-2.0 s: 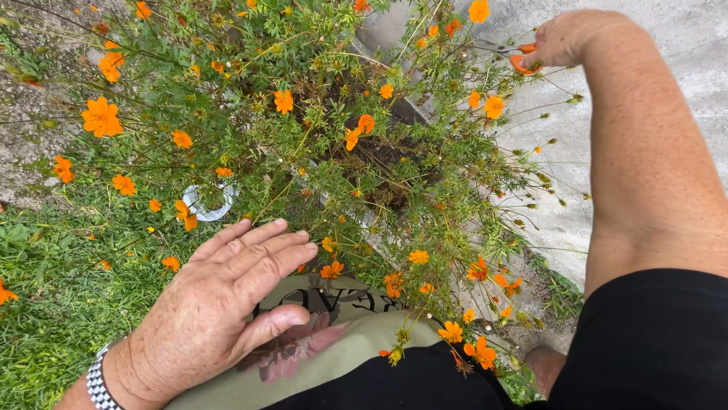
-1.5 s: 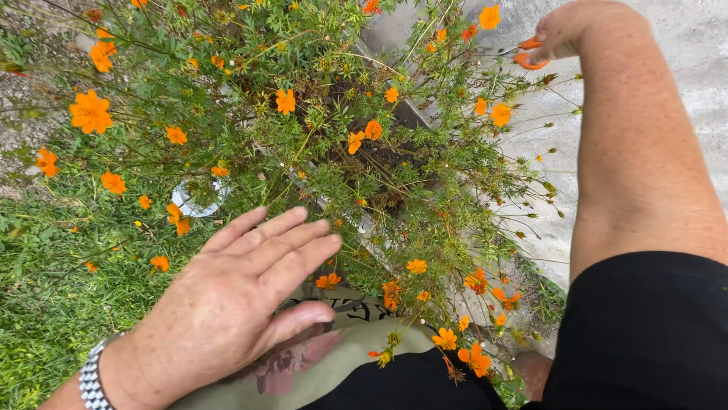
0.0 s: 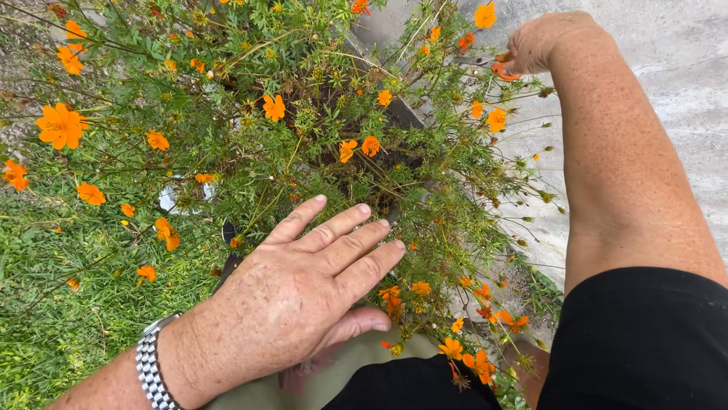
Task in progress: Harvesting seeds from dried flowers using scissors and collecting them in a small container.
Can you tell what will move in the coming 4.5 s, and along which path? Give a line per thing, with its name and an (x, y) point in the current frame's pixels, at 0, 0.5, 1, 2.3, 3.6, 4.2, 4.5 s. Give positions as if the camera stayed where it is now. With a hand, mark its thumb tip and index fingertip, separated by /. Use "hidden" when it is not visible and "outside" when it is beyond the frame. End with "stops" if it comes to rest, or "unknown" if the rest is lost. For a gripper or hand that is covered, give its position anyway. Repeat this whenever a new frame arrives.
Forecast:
orange-handled scissors: (503, 65) (575, 53) (541, 218) (481, 249) (524, 265) (439, 374) (364, 327)
left hand: (383, 328)/(395, 245) (379, 312)/(390, 231) (367, 281)/(370, 228) (169, 266)/(188, 261) (268, 271)/(265, 254) (338, 247)/(345, 241) (346, 240)/(348, 222)
right hand: (509, 73)/(531, 67) (569, 83)/(572, 85) (527, 256)/(514, 251) (471, 289)/(463, 281) (506, 293)/(503, 291) outside (366, 350)/(355, 363)

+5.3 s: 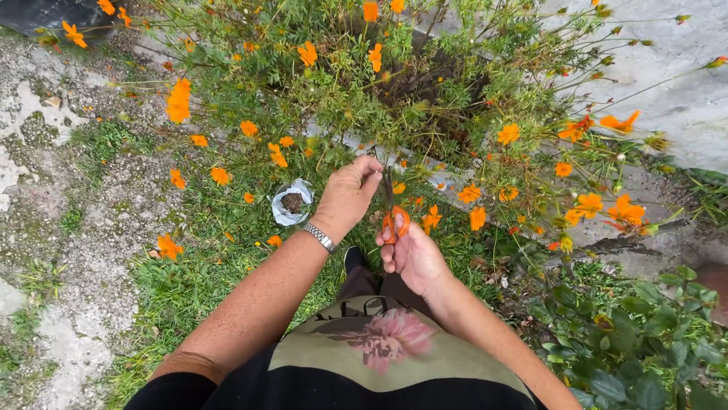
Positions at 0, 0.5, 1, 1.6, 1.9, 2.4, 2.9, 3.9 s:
orange-handled scissors: (391, 207) (383, 201) (385, 195) (409, 213) (436, 185) (461, 176) (450, 175) (480, 237)
left hand: (376, 178)/(380, 171) (366, 173)/(371, 171) (366, 176)/(373, 179) (321, 247)/(318, 233) (385, 153)/(389, 151) (437, 162)/(431, 168) (428, 165)/(424, 173) (357, 199)/(372, 196)
right hand: (404, 212)/(388, 235) (392, 201)/(379, 225) (389, 198)/(377, 220) (412, 226)/(404, 245) (442, 190)/(441, 214) (460, 171)/(458, 195) (454, 168)/(456, 193) (486, 261)/(482, 276)

